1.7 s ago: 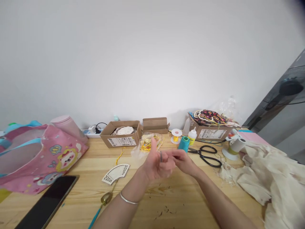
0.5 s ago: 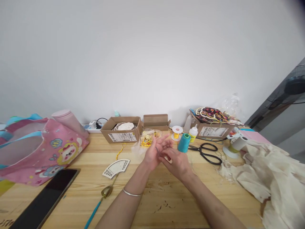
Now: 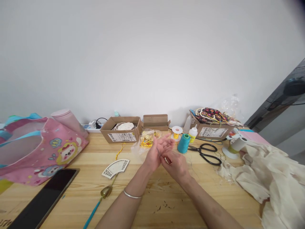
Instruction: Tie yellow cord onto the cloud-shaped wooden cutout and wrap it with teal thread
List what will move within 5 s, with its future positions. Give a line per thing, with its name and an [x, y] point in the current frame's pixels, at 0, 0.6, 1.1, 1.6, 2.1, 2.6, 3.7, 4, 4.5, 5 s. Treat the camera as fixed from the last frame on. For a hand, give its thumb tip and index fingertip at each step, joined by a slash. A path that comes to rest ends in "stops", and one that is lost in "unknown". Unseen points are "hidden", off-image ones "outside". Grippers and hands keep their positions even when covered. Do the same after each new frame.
length of teal thread: [159, 151] [149, 149] [159, 153] [161, 160] [165, 160] [165, 168] [161, 151] [158, 150] [159, 143] [152, 142]
left hand: [155, 135]/[170, 134] [142, 134]/[151, 131] [155, 136]/[168, 138] [160, 139]/[170, 156] [157, 143]/[184, 161] [172, 150]/[188, 170] [155, 139]/[178, 146] [149, 141]/[167, 145] [161, 130]/[178, 129] [148, 125]/[160, 121]
right hand: [164, 157]/[163, 160] [168, 167]/[165, 157] [167, 158]/[166, 160] [166, 157]/[164, 160] [163, 145]/[161, 146] [161, 151]/[160, 151] [174, 151]/[165, 139] [188, 151]/[185, 147] [170, 141]/[158, 146] [167, 162]/[163, 164]

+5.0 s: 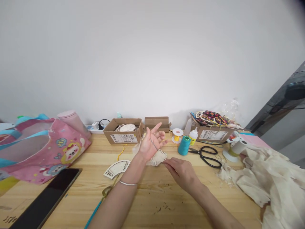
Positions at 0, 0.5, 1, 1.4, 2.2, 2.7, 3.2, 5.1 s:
length of teal thread: [153, 144] [160, 156] [163, 160] [160, 162] [159, 154] [161, 154] [155, 163] [153, 159]
left hand: [149, 127]/[161, 123] [163, 138]/[174, 143] [156, 143]/[176, 170] [157, 146]/[183, 167] [150, 140]/[170, 158] [160, 152]/[171, 167] [153, 172]/[173, 182] [146, 142]/[166, 140]
right hand: [167, 163]/[163, 166] [163, 154]/[164, 157] [161, 153]/[163, 153] [170, 142]/[171, 146] [176, 147]/[173, 139] [163, 152]/[160, 153] [156, 156]/[156, 161] [158, 158]/[156, 164]

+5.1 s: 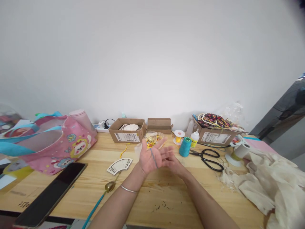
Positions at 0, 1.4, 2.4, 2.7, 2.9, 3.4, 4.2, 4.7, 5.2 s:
length of teal thread: [154, 158] [162, 157] [152, 149] [158, 152] [167, 164] [157, 157] [152, 151] stops
left hand: [148, 140]/[166, 139] [169, 164]/[175, 161] [159, 145]/[161, 133] [164, 155]/[171, 148] [172, 176]/[182, 177] [158, 145]/[168, 138] [150, 139]/[154, 131] [148, 138]/[154, 130] [151, 140]/[154, 130]
right hand: [159, 157]/[157, 163] [161, 154]/[161, 157] [170, 158]/[169, 144] [170, 156]/[167, 159] [171, 150]/[169, 153] unknown

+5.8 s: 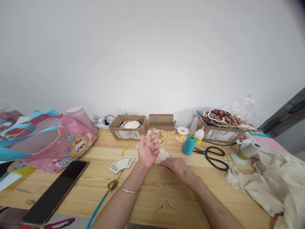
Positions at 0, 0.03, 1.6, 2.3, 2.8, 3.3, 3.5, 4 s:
length of teal thread: [149, 148] [150, 148] [61, 153] hidden hidden [159, 148] [152, 147] [154, 150]
left hand: [145, 135]/[156, 130] [146, 135]/[156, 130] [66, 136]/[61, 144] [78, 100]/[63, 90] [87, 100]/[82, 93] [166, 134]/[176, 135] [151, 128]/[163, 127] [158, 140]/[166, 130]
right hand: [163, 165]/[161, 168] [163, 165]/[161, 168] [173, 155]/[169, 153] [180, 176]/[172, 176] [203, 166]/[196, 162] [167, 151]/[156, 161] [165, 167]/[159, 168] [168, 169]/[163, 168]

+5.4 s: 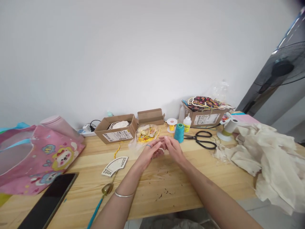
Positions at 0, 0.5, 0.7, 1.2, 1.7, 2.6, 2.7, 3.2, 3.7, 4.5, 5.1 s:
length of teal thread: [152, 145] [162, 137] [156, 131] [164, 140] [160, 138] [160, 152] [160, 148] [168, 130] [166, 131] [148, 151] [161, 142]
left hand: [161, 143]/[165, 142] [144, 136]/[145, 142] [126, 132]/[129, 136] [156, 142]/[157, 135] unknown
right hand: [165, 137]/[159, 139] [180, 126]/[169, 133] [191, 123]/[179, 128] [179, 129]/[165, 142] [185, 130]/[173, 142] [170, 147]/[165, 155] [177, 140]/[170, 147] [211, 122]/[208, 120] [197, 127]/[197, 123] [153, 161]/[153, 152] [171, 141]/[170, 142]

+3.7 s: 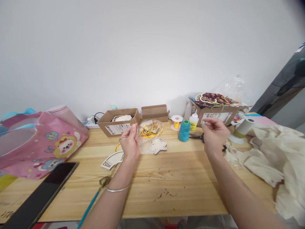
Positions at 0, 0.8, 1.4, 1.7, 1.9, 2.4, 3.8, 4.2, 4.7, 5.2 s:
length of teal thread: [169, 126] [149, 146] [164, 137] [162, 139] [161, 140] [166, 132] [164, 141] [165, 144] [165, 139] [165, 142]
left hand: [136, 126]/[137, 124] [151, 132]/[151, 130] [151, 133]/[151, 127] [163, 139]/[162, 136] [166, 142]/[166, 141] [156, 135]/[154, 137] [162, 139]/[163, 138] [165, 143]/[165, 145] [159, 137]/[160, 137] [166, 142]/[166, 144]
right hand: [205, 123]/[205, 119] [153, 157]/[154, 148] [175, 136]/[173, 139] [171, 137]/[170, 140] [168, 139]/[168, 140] [178, 129]/[181, 138] [168, 143]/[170, 145] [168, 143]/[170, 145] [172, 140]/[174, 143] [169, 144]/[170, 146]

